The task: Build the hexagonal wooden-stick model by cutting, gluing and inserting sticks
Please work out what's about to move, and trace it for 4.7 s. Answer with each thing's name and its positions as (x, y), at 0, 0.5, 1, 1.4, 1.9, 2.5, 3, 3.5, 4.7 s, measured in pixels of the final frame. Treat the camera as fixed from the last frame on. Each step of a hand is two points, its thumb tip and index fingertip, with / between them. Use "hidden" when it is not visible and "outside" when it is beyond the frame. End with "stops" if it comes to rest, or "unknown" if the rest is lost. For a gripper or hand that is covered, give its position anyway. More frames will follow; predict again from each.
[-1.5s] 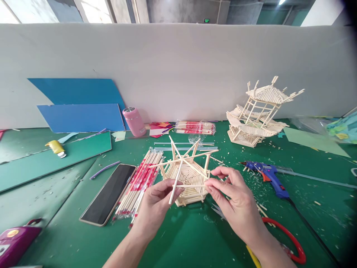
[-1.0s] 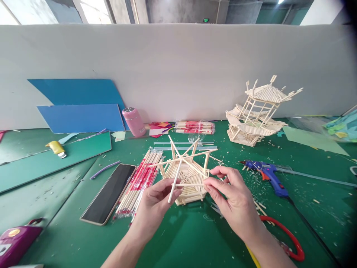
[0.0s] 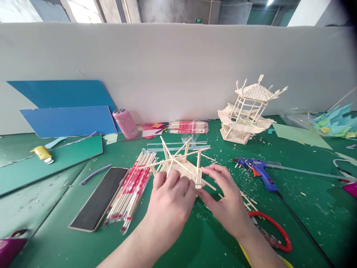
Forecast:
short wooden stick: hidden hidden hidden hidden hidden hidden (184, 187) (175, 188) (182, 186)
left hand: (189, 190)/(192, 192) (188, 191)/(192, 192) (189, 190)/(191, 193) (190, 191)/(192, 192) (189, 190)/(194, 186) (188, 189)/(193, 188) (198, 222)/(206, 215) (180, 203)/(180, 208) (165, 199)/(160, 184)
right hand: (201, 188)/(200, 171) (203, 188)/(201, 184) (203, 187)/(200, 183) (223, 191)/(220, 174) (259, 212)/(254, 198) (256, 218)/(251, 203) (246, 213)/(242, 198) (191, 191)/(182, 184) (203, 178)/(195, 167)

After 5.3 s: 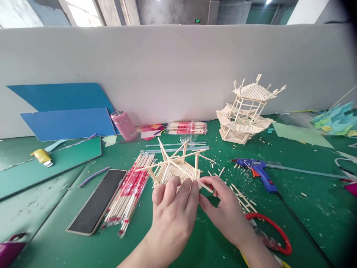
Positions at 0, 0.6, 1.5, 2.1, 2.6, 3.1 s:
long translucent glue stick: (305, 173) (305, 173) (305, 173) (305, 173) (289, 175) (293, 193)
left hand: (195, 197)/(198, 185) (197, 195)/(199, 188) (193, 194)/(197, 187) (193, 214)/(199, 205) (163, 235)/(171, 227) (181, 193)/(181, 197)
right hand: (199, 193)/(199, 185) (200, 189)/(197, 188) (201, 192)/(197, 183) (268, 181)/(269, 177) (260, 178)/(267, 178) (248, 184)/(242, 180)

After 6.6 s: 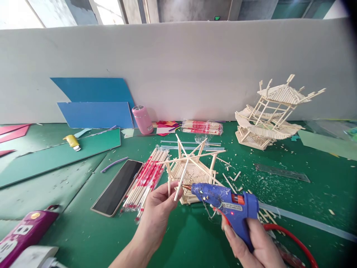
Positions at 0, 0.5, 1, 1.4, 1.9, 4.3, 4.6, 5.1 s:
short wooden stick: hidden hidden (222, 247) (218, 244) (214, 247) hidden hidden hidden
blue hot glue gun: hidden hidden (228, 215) (222, 212) (227, 212) hidden hidden hidden
long translucent glue stick: hidden hidden (323, 230) outside outside hidden hidden hidden

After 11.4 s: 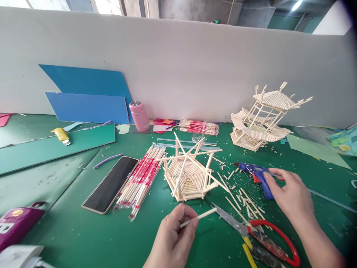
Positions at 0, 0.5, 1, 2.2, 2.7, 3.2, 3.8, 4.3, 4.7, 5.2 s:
short wooden stick: (199, 217) (198, 219) (191, 192) (189, 183) hidden hidden hidden hidden (199, 183) (195, 183)
long translucent glue stick: (326, 198) (315, 185) stops
left hand: (200, 217)/(198, 228) (200, 215)/(198, 225) (180, 195)/(174, 192) (181, 191)/(178, 178) (201, 193)/(207, 186) (200, 189)/(202, 193) (202, 187)/(203, 193) (203, 188)/(203, 194) (188, 188)/(189, 173) (180, 192)/(177, 181)
right hand: (266, 175)/(268, 173) (210, 215)/(203, 216) (212, 186)/(203, 190) (206, 187)/(199, 176) (217, 194)/(221, 178) (212, 187)/(208, 185) (213, 186)/(208, 186) (213, 186)/(209, 186) (212, 187)/(208, 182) (213, 192)/(211, 180)

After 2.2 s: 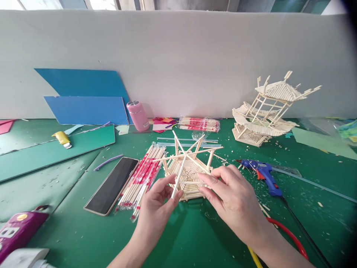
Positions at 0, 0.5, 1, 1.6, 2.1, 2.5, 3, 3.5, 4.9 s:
short wooden stick: (189, 184) hidden hidden hidden hidden (199, 182) (195, 184) (184, 184) (184, 184)
left hand: (181, 192)/(177, 178) (201, 194)/(207, 187) (201, 189)/(203, 194) (202, 188)/(204, 194) (203, 188)/(203, 194) (187, 189)/(188, 174) (180, 193)/(177, 182) (181, 187)/(182, 190) (182, 187)/(184, 191)
right hand: (207, 187)/(199, 176) (219, 194)/(223, 177) (213, 187)/(209, 184) (214, 186)/(209, 185) (214, 186)/(210, 185) (213, 187)/(209, 181) (214, 192)/(211, 181) (196, 184)/(193, 187) (197, 183)/(194, 187)

